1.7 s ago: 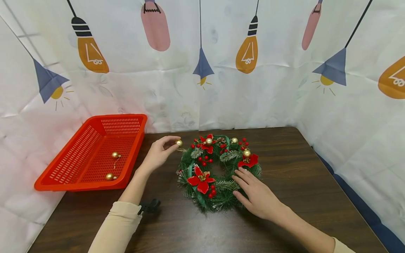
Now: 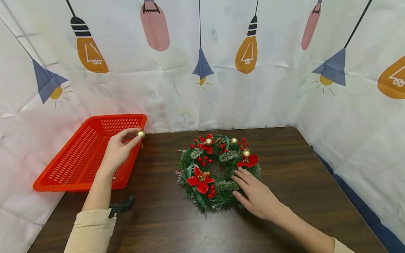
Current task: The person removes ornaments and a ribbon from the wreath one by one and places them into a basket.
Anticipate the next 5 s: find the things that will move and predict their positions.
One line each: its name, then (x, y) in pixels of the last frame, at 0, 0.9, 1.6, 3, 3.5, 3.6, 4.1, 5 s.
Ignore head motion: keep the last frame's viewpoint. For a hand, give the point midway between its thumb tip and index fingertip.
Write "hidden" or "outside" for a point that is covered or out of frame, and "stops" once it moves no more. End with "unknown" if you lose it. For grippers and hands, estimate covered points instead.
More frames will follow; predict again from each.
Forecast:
green Christmas wreath: (218, 172) (218, 172) (218, 172) (217, 173) (213, 186) (212, 189) (214, 179) (212, 178)
small gold ball ornament: (141, 134) (123, 135) (129, 144) stops
small gold ball ornament: (208, 141) (208, 141) (208, 141) (208, 141) (196, 156) (194, 161) (188, 167) (188, 167)
small gold ball ornament: (234, 141) (234, 141) (234, 141) (234, 141) (221, 147) (215, 147) (191, 145) (191, 145)
small gold ball ornament: (246, 153) (246, 153) (246, 153) (246, 153) (238, 157) (235, 155) (212, 139) (212, 139)
left hand: (133, 133) (112, 135) (109, 139) (134, 139) (142, 139) (144, 140) (151, 144) (170, 158)

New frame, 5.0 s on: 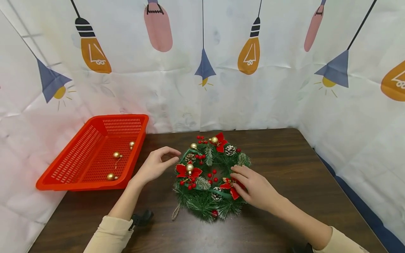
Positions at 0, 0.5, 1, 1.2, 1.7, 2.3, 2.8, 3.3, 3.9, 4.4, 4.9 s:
small gold ball ornament: (190, 167) (190, 167) (190, 167) (190, 167) (190, 167) (195, 167) (193, 160) (184, 155) (169, 149) (155, 145) (144, 143)
left hand: (172, 158) (181, 164) (185, 168) (185, 168) (184, 168) (189, 168) (187, 162) (178, 156) (161, 150) (147, 145) (134, 143)

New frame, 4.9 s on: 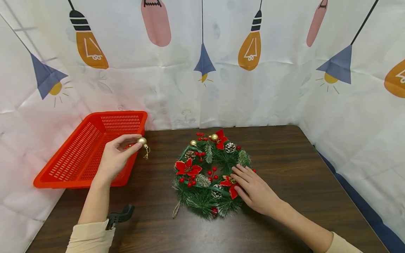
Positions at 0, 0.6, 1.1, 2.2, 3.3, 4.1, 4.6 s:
small gold ball ornament: (142, 141) (127, 140) (116, 142) (113, 168) stops
left hand: (132, 141) (117, 140) (105, 142) (109, 141) (158, 137) (180, 138) (187, 141)

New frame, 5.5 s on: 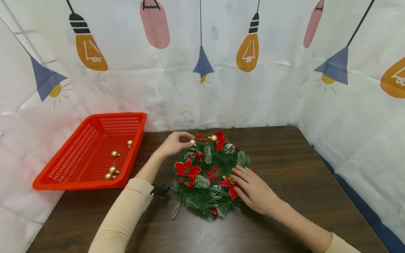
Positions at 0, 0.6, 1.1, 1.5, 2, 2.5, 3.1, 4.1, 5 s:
small gold ball ornament: (192, 142) (194, 143) (196, 149) (196, 152) (194, 154) (183, 152) (166, 145) (137, 143) (114, 147)
left hand: (187, 142) (189, 144) (191, 150) (191, 154) (189, 156) (178, 154) (159, 147) (129, 143) (104, 146)

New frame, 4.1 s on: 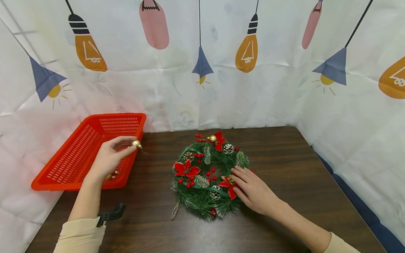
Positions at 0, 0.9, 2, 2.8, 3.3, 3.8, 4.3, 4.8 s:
small gold ball ornament: (136, 143) (113, 147) (123, 158) stops
left hand: (128, 144) (103, 147) (108, 144) (135, 134) (146, 131) (159, 128) (170, 128) (186, 132)

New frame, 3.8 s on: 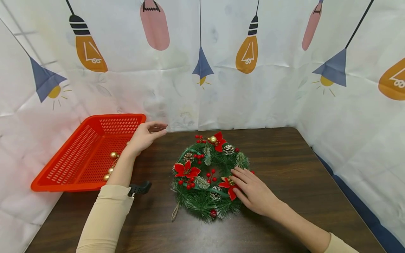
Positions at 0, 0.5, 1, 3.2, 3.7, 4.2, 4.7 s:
left hand: (160, 129) (170, 129) (186, 133) (210, 138) (208, 141) (209, 137) (204, 133)

